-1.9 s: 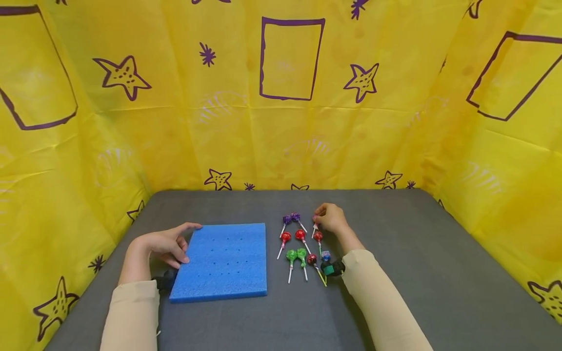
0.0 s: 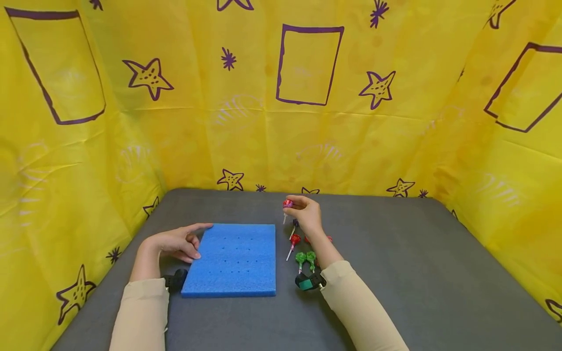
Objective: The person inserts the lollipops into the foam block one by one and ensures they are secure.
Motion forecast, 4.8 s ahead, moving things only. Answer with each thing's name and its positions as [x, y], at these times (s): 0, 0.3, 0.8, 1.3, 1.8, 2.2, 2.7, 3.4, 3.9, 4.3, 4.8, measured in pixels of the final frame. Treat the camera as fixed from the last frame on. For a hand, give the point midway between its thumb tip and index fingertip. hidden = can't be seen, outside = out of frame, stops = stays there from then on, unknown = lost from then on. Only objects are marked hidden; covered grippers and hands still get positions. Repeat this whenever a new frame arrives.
pink lollipop: [287, 207] [275, 210] [254, 214] [237, 219] [229, 222] [227, 225] [222, 227] [226, 225] stops
right hand: [282, 204] [270, 206] [248, 211] [231, 216] [224, 220] [221, 222] [217, 223] [221, 220] [229, 218] [246, 212] [279, 204]

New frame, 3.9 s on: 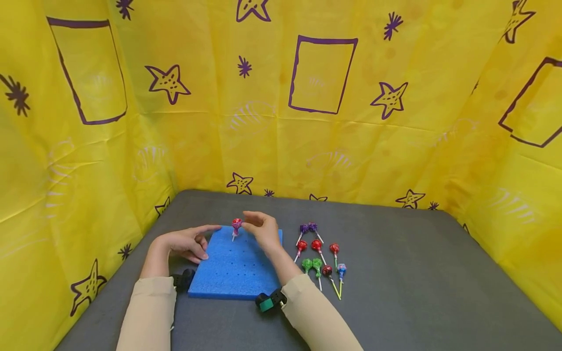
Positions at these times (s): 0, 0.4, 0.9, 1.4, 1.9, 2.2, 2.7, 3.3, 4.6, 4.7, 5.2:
purple lollipop: [314, 230] [314, 230] [314, 230] [314, 230] [314, 230] [314, 230] [315, 230] [316, 227] [298, 213] [296, 213] [278, 213]
right hand: [239, 220] [255, 215] [288, 209] [308, 213] [311, 221] [312, 224] [311, 228] [314, 225] [295, 211] [293, 211] [275, 211]

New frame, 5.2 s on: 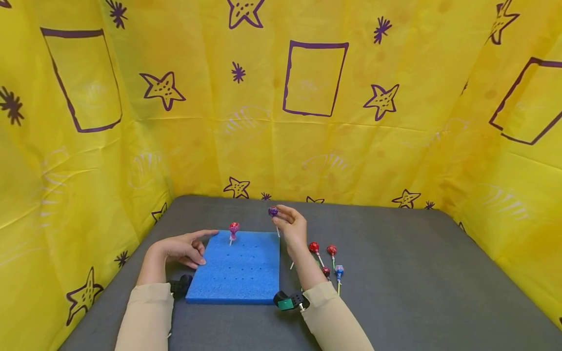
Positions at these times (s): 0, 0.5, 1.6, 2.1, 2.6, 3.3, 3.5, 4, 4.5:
purple lollipop: [274, 215] [264, 219] [251, 227] [248, 231] [247, 233] stops
right hand: [272, 214] [260, 218] [246, 226] [243, 230] [241, 233] [237, 234] [238, 234] [241, 231] [252, 219]

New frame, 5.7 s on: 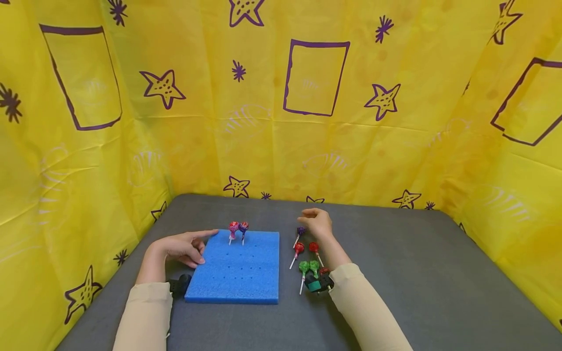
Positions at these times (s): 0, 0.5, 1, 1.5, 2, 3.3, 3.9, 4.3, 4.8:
purple lollipop: [299, 233] [299, 233] [300, 234] [299, 233] [298, 228] [287, 220] [278, 221] [270, 224] [264, 229]
right hand: [298, 217] [300, 224] [298, 229] [296, 231] [295, 224] [284, 217] [274, 218] [266, 223] [258, 227]

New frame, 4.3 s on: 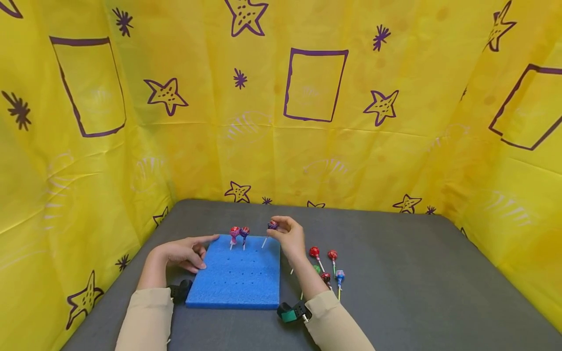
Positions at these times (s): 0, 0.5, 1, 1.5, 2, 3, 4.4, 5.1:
purple lollipop: [271, 228] [265, 233] [263, 235] [259, 236] stops
right hand: [267, 227] [259, 231] [257, 232] [252, 233] [252, 235] [255, 234] [309, 219] [331, 228]

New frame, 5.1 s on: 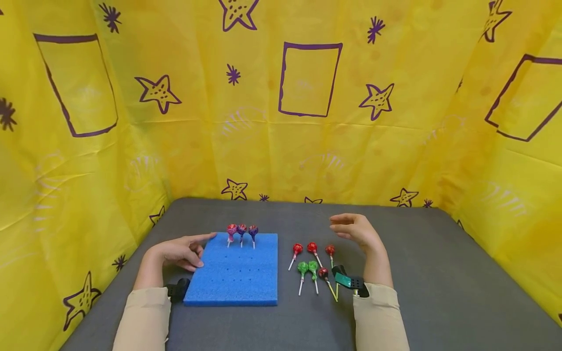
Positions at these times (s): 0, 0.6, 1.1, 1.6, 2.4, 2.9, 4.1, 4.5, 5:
red lollipop with green stick: [330, 253] [330, 253] [330, 253] [330, 253] [330, 252] [332, 247] [324, 220] [316, 217] [301, 218]
right hand: [328, 224] [329, 240] [328, 246] [325, 249] [325, 251] [326, 245] [320, 216] [312, 214] [295, 214]

